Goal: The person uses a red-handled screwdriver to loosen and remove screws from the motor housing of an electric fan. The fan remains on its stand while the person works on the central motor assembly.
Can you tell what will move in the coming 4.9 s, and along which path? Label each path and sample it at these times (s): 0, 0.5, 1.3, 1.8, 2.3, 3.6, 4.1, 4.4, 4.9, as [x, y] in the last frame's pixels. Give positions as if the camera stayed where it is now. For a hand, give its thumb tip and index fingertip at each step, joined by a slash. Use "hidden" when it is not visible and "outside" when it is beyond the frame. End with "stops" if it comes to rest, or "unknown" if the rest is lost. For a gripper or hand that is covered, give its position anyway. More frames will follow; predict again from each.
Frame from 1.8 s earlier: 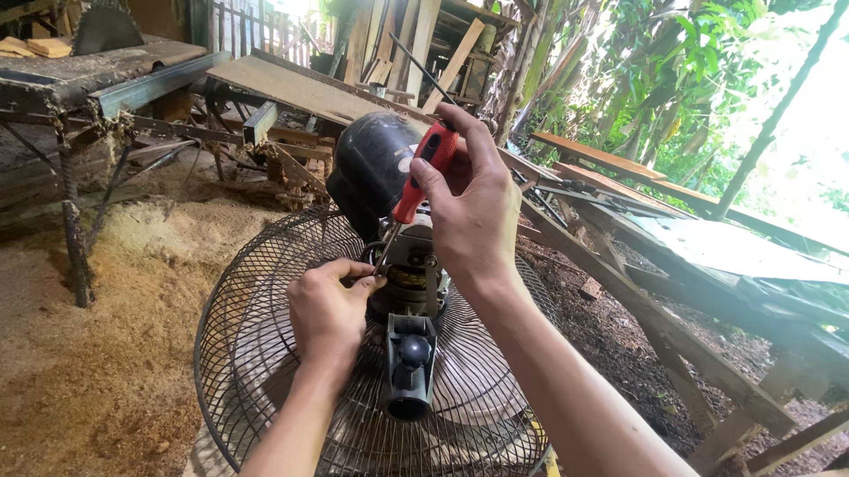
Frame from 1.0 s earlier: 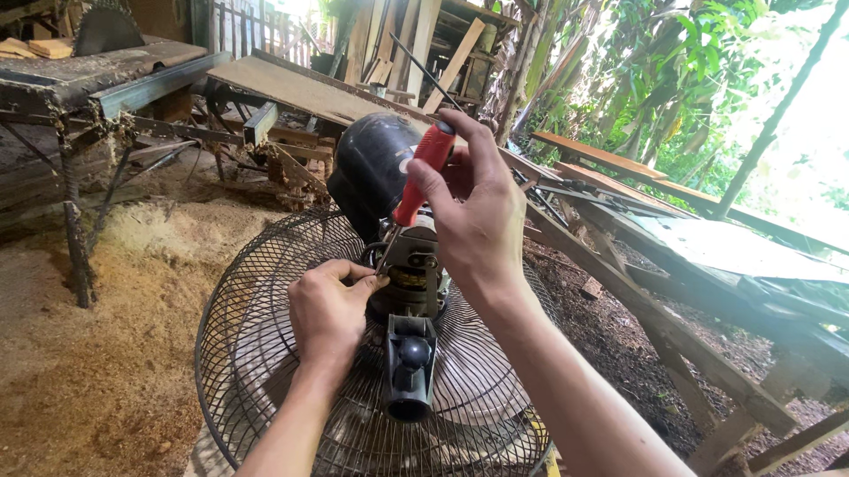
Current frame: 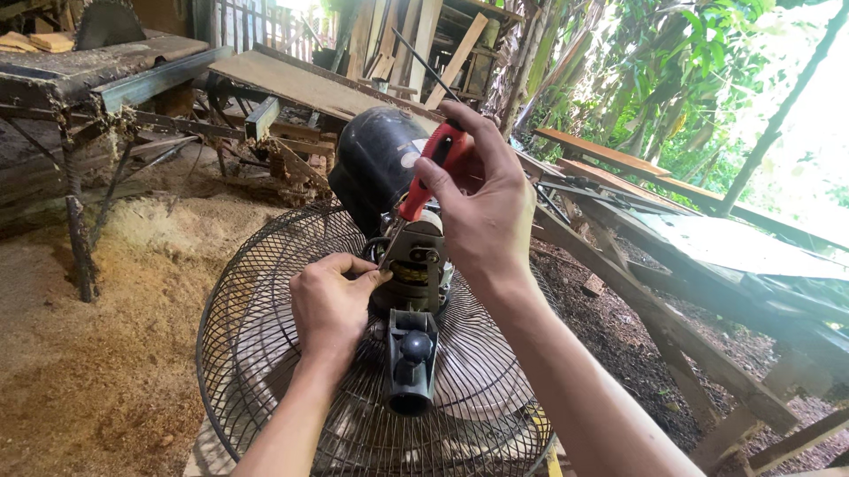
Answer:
right hand: [422, 169]/[447, 108] [427, 161]/[446, 98] [445, 159]/[466, 104] [444, 157]/[449, 99] [430, 154]/[453, 102] [413, 163]/[440, 97] [421, 164]/[436, 102] [427, 159]/[437, 97] [439, 158]/[438, 102]

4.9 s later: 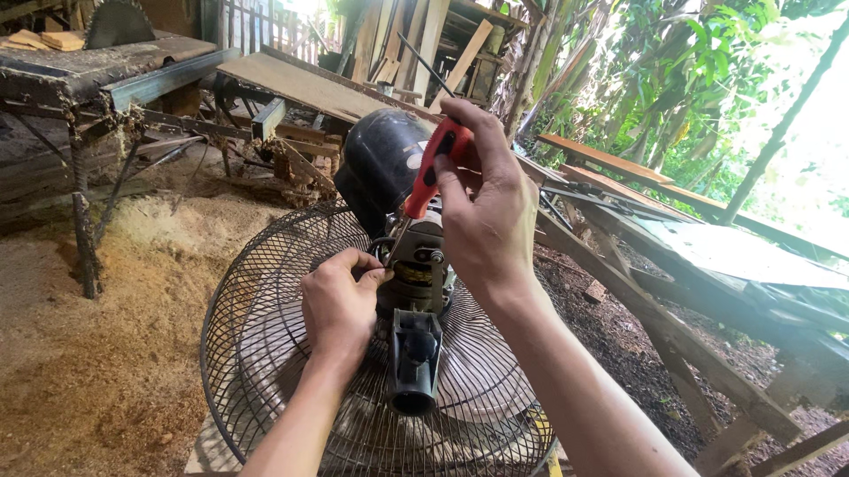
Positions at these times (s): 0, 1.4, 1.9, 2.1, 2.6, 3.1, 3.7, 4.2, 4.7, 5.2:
right hand: [447, 160]/[447, 105] [429, 166]/[452, 111] [433, 164]/[453, 110] [435, 161]/[457, 104] [443, 158]/[466, 100] [432, 160]/[452, 102] [431, 162]/[446, 95] [442, 164]/[443, 104] [444, 163]/[444, 105] [442, 155]/[454, 102]

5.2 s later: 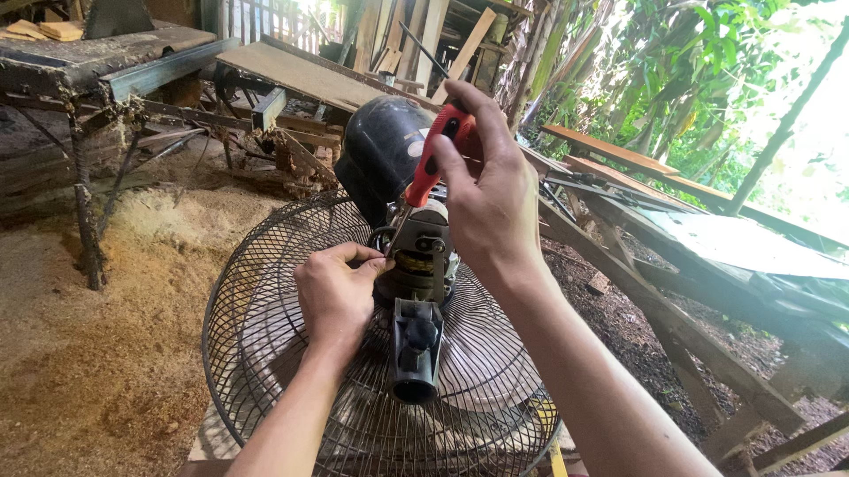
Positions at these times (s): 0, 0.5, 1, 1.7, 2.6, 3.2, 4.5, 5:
right hand: [444, 143]/[456, 88] [423, 150]/[438, 94] [430, 142]/[433, 92] [429, 135]/[458, 98] [437, 134]/[456, 97] [426, 144]/[456, 96] [433, 136]/[458, 85] [436, 136]/[460, 91]

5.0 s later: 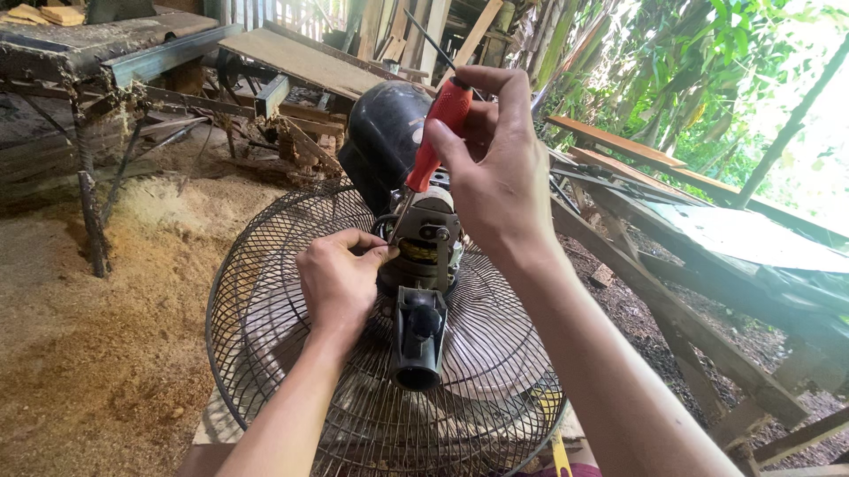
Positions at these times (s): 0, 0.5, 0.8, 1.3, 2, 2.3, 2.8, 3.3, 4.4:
right hand: [442, 124]/[467, 78] [445, 129]/[463, 75] [451, 123]/[472, 82] [458, 127]/[468, 78] [459, 124]/[465, 77] [441, 115]/[453, 72] [448, 127]/[461, 81] [437, 119]/[460, 90] [438, 125]/[456, 69]

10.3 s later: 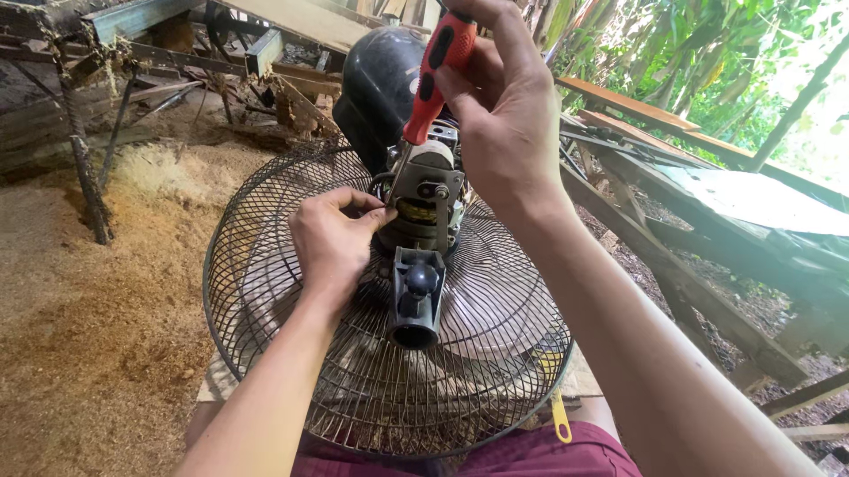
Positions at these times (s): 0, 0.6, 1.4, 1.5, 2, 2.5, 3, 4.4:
red-handled screwdriver: [427, 103] [430, 103] [430, 105] [431, 105] [432, 109] [438, 112] [436, 117] [447, 117]
right hand: [441, 71]/[452, 13] [450, 62]/[457, 14] [448, 66]/[460, 8] [456, 64]/[460, 9] [456, 68]/[464, 13] [465, 82]/[474, 32] [452, 88]/[479, 38] [464, 94]/[495, 43]

